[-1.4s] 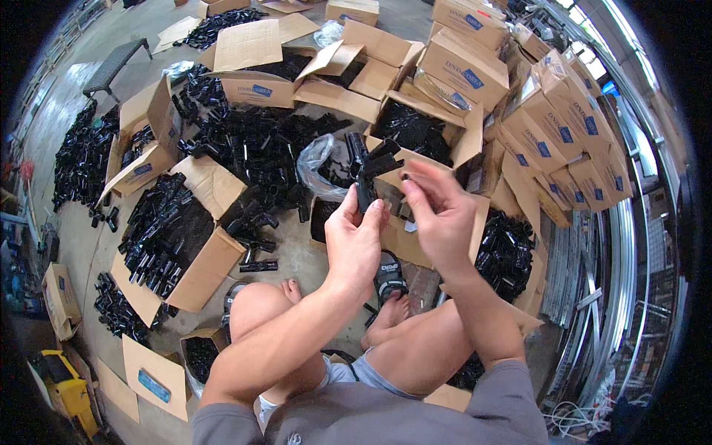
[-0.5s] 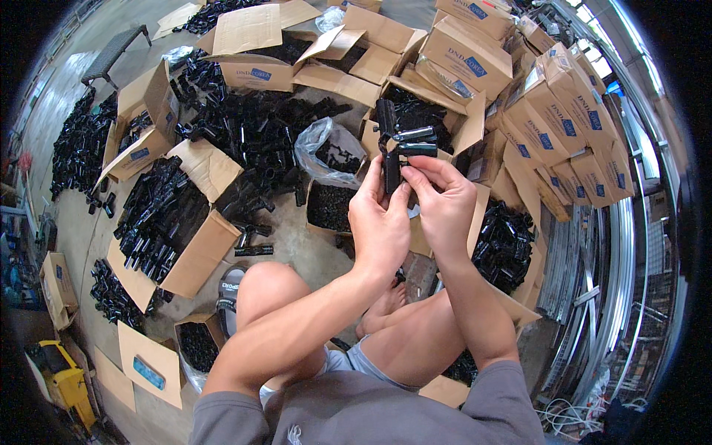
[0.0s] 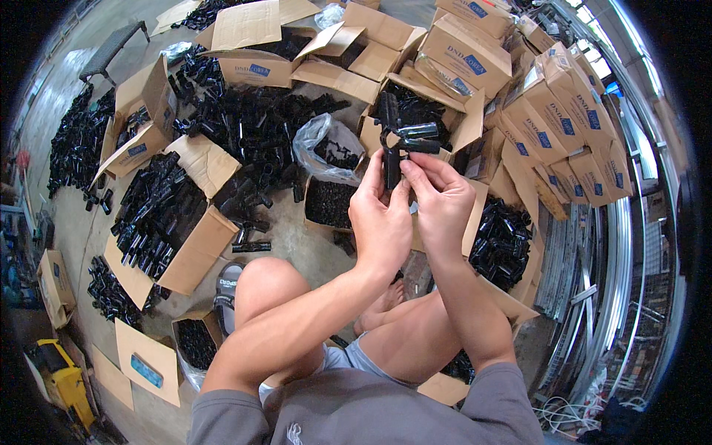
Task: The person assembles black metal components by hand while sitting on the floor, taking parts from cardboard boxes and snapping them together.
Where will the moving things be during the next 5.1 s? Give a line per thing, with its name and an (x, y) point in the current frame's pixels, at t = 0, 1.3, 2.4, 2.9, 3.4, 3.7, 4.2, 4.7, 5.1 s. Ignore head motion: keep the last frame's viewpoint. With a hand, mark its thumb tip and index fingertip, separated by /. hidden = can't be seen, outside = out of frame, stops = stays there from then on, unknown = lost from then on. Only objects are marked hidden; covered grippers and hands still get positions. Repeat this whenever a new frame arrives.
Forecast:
black metal pipe joint assembly: (396, 138) (393, 139) (392, 140) (397, 142) (396, 155) (368, 210) hidden hidden hidden
left hand: (408, 177)/(386, 148) (403, 179)/(383, 149) (399, 177)/(379, 150) (399, 177)/(380, 150) (391, 188)/(378, 159) (371, 202)/(351, 169) (288, 144)/(282, 123) (273, 330)/(268, 323) (281, 324)/(270, 312)
right hand: (408, 164)/(411, 158) (405, 165)/(400, 166) (403, 159)/(397, 163) (402, 160)/(397, 163) (433, 155)/(419, 158) (391, 204)/(389, 208) (463, 162)/(458, 162) (431, 200)/(427, 199) (407, 218)/(404, 218)

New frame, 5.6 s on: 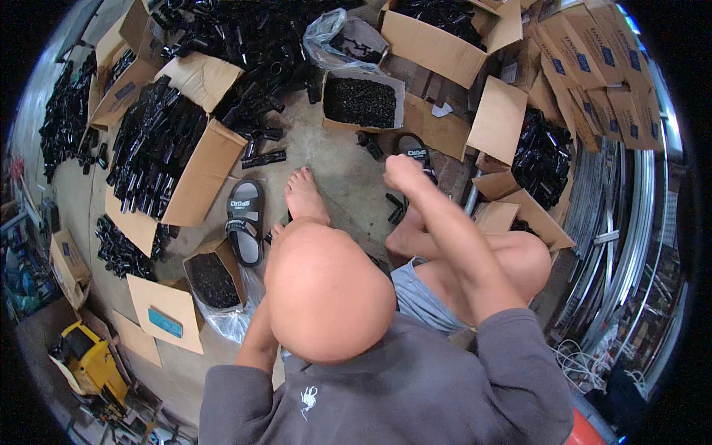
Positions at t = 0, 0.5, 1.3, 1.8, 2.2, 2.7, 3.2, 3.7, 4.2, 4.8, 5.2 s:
black angled metal clamp half: (270, 236) (289, 206) (403, 57) (463, 19) (467, 19) (475, 33) (483, 47) (466, 42) outside outside outside
black angled metal clamp half: (369, 144) (370, 141) (440, 60) (514, 53) (504, 34) (541, 86) (526, 69) (508, 61) outside outside outside
left hand: (309, 187)/(303, 170) (308, 180)/(306, 171) (415, 91)/(402, 54) (476, 25)/(476, 30) (499, 51)/(486, 47) (532, 104)/(514, 103) (524, 105)/(509, 86) (510, 93)/(492, 81) outside outside outside
right hand: (386, 175)/(395, 169) (359, 144)/(379, 141) (443, 34)/(432, 54) (524, 49)/(509, 38) (531, 36)/(512, 29) (574, 73)/(551, 58) (553, 71)/(528, 62) (552, 65)/(525, 51) (379, 97)/(379, 94) (335, 104)/(340, 105) (363, 68)/(364, 60)

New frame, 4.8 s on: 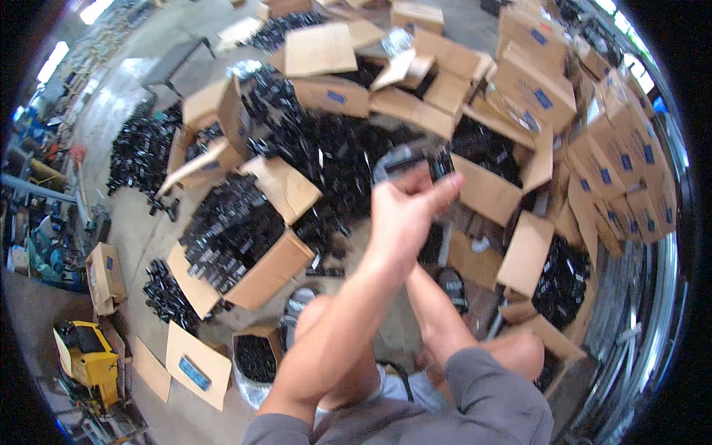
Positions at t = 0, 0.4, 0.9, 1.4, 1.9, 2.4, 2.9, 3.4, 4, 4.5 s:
black angled metal clamp half: (406, 162) (424, 160) (465, 179) (482, 198) (487, 204) (483, 220) (489, 232) (489, 219) (487, 212) (442, 158)
black angled metal clamp half: (443, 162) (465, 153) (516, 174) (533, 198) (531, 207) (540, 228) (548, 242) (542, 221) (501, 215) (457, 152)
left hand: (460, 181)/(454, 186) (464, 180)/(458, 179) (500, 220)/(498, 201) (513, 242)/(512, 222) (517, 246)/(517, 230) (508, 258)/(514, 223) (521, 269)/(523, 230) (520, 256)/(518, 221) (487, 218)/(486, 210) (437, 172)/(439, 169)
right hand: (395, 235)/(399, 235) (422, 210)/(424, 202) (528, 211)/(530, 200) (532, 224)/(536, 214) (523, 225)/(522, 214) (529, 241)/(529, 225) (535, 252)/(541, 238) (532, 243)/(527, 236) (502, 217)/(489, 216) (460, 192)/(461, 197)

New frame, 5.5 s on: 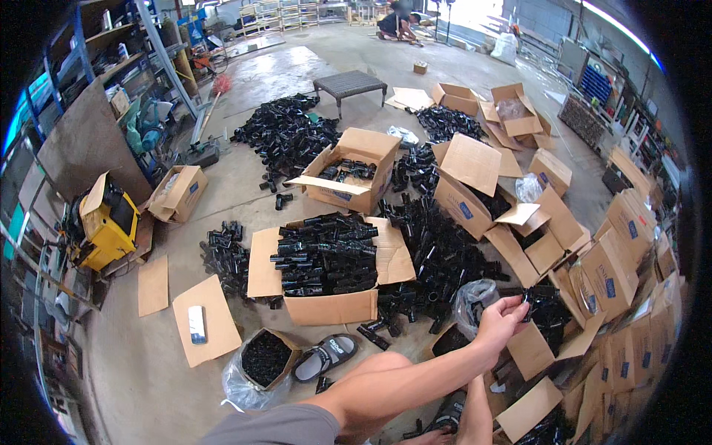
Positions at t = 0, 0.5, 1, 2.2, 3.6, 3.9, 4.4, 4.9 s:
black angled metal clamp half: (523, 299) (516, 293) (537, 313) (545, 320) stops
black angled metal clamp half: (528, 299) (525, 299) (562, 326) (565, 340) stops
left hand: (525, 301)/(523, 297) (522, 304)/(517, 298) (541, 337)/(538, 324) (545, 349)/(542, 334) stops
right hand: (473, 358)/(472, 358) (523, 313)/(523, 309) (555, 339)/(570, 338) (558, 346)/(582, 335) (555, 347)/(580, 340) stops

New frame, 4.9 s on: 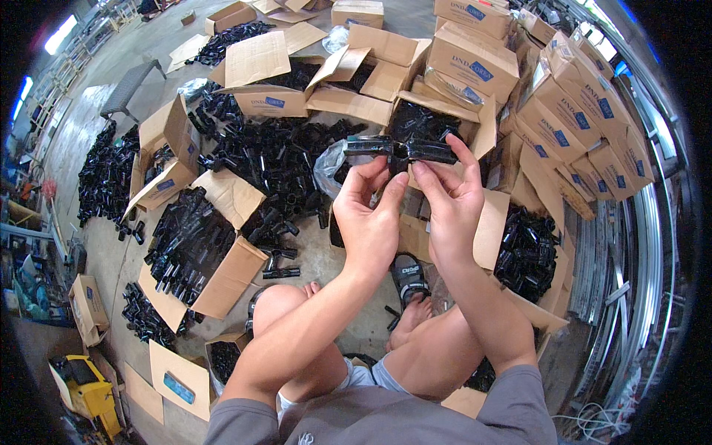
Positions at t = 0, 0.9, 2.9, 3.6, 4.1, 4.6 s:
black angled metal clamp half: (373, 147) (377, 149) (419, 177) (407, 166) (360, 144) (322, 134)
black angled metal clamp half: (426, 151) (428, 154) (431, 156) (427, 230) (404, 202) (344, 179)
long black metal clamp plate: hidden hidden (303, 267) (447, 214) (389, 167) (336, 145)
left hand: (403, 178)/(389, 166) (405, 180)/(390, 166) (449, 184)/(434, 156) (419, 183)/(425, 164) (380, 161)/(384, 153) (344, 151)/(339, 137)
right hand: (417, 169)/(451, 138) (419, 170)/(453, 139) (308, 267)/(306, 259) (455, 215)/(455, 198) (426, 215)/(432, 187) (343, 237)/(343, 231)

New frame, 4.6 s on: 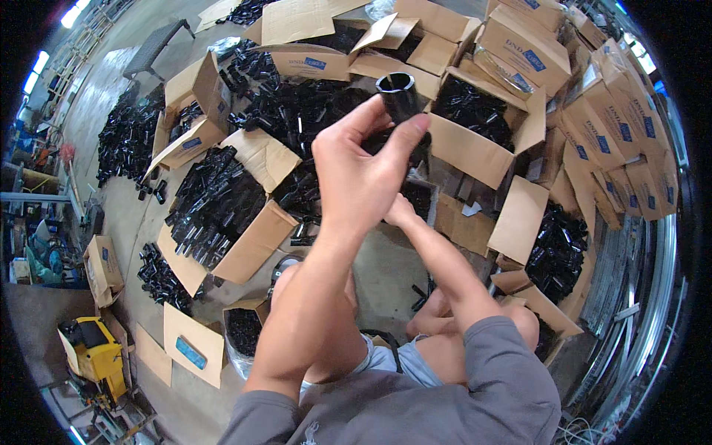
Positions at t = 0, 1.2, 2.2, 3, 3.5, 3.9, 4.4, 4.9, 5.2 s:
black angled metal clamp half: (398, 100) (444, 133) (498, 173) (478, 177) (488, 170) (477, 159) (485, 145) (451, 121) (434, 118)
black angled metal clamp half: (418, 154) (483, 213) (496, 222) (460, 206) (481, 218) (455, 218) (478, 195) (451, 179) (434, 183)
long black metal clamp plate: (413, 115) (474, 170) (511, 185) (487, 182) (493, 190) (479, 185) (490, 169) (460, 150) (444, 148)
small black bolt: hidden (515, 152) (515, 188) hidden hidden hidden hidden hidden hidden
left hand: (424, 123)/(417, 106) (459, 157)/(468, 128) (503, 207)/(503, 180) (482, 210)/(464, 171) (477, 176)/(480, 179) (469, 168)/(480, 175) (471, 153)/(470, 140) (437, 130)/(443, 126) (434, 132)/(432, 126)
right hand: (381, 209)/(381, 203) (522, 157)/(534, 151) (516, 199)/(519, 192) (480, 174)/(475, 183) (496, 165)/(482, 169) (492, 143)/(482, 140) (415, 188)/(417, 189) (413, 188)/(414, 186) (447, 159)/(447, 150)

